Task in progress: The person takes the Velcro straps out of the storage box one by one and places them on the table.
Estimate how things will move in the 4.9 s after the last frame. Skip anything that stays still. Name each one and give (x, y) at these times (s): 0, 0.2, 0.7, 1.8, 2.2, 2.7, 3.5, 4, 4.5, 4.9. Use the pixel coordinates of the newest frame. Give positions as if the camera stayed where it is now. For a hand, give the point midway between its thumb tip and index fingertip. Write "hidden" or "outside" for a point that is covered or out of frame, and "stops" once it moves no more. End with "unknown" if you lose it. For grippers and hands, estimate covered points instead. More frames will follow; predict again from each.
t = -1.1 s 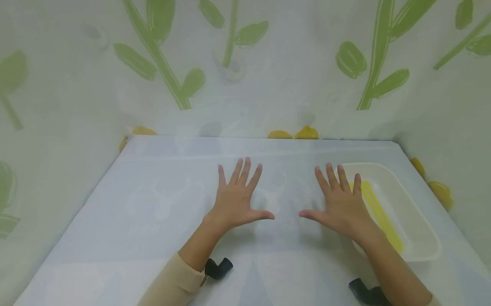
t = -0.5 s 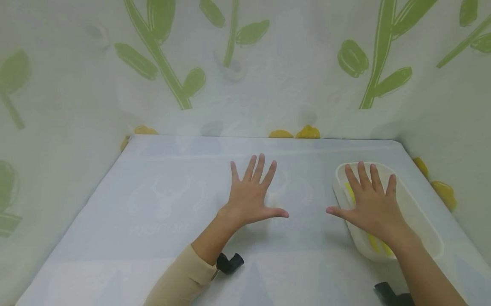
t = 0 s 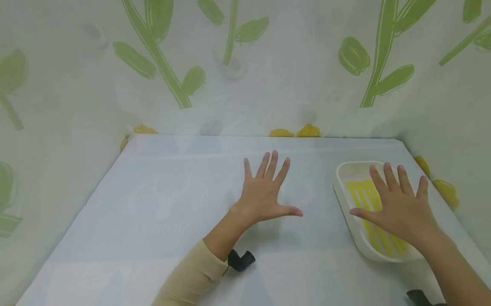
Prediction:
white plastic storage box: (389, 211) (389, 211) (389, 211) (389, 211) (389, 211) (386, 211) (373, 211) (362, 211) (349, 209) (340, 208)
left hand: (294, 187) (300, 186) (322, 187) (349, 203) (355, 201) (354, 201) (339, 200) (328, 201) (315, 200) (307, 200)
right hand: (363, 189) (373, 190) (396, 194) (422, 211) (423, 209) (412, 210) (399, 210) (390, 211) (375, 209) (366, 209)

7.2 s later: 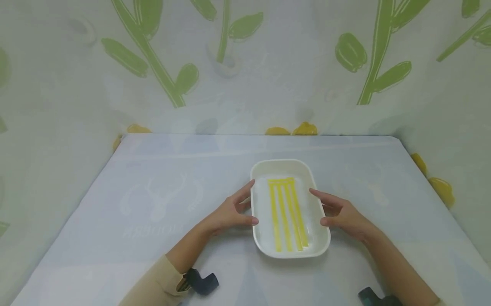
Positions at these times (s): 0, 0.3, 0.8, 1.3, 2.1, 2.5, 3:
left hand: (255, 201) (250, 200) (248, 201) (247, 199) (245, 176) (256, 164) (283, 158)

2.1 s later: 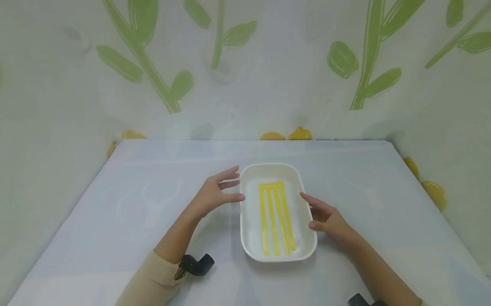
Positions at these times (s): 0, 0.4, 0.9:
left hand: (241, 182) (252, 170) (278, 164)

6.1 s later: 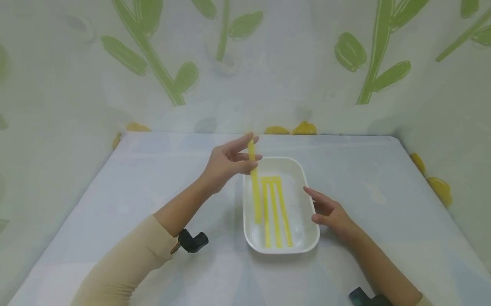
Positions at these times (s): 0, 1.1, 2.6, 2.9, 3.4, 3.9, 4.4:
yellow Velcro strap: (255, 181) (228, 211) (229, 210) stops
left hand: (254, 149) (230, 190) (231, 193) (230, 190) (238, 170) (258, 150) (279, 163)

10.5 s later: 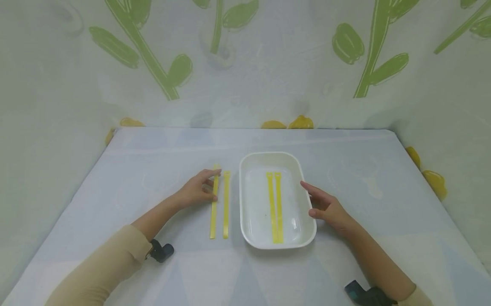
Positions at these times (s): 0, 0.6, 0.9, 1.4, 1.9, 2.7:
left hand: (218, 185) (213, 187) (216, 188) (219, 188) (220, 179) (243, 147)

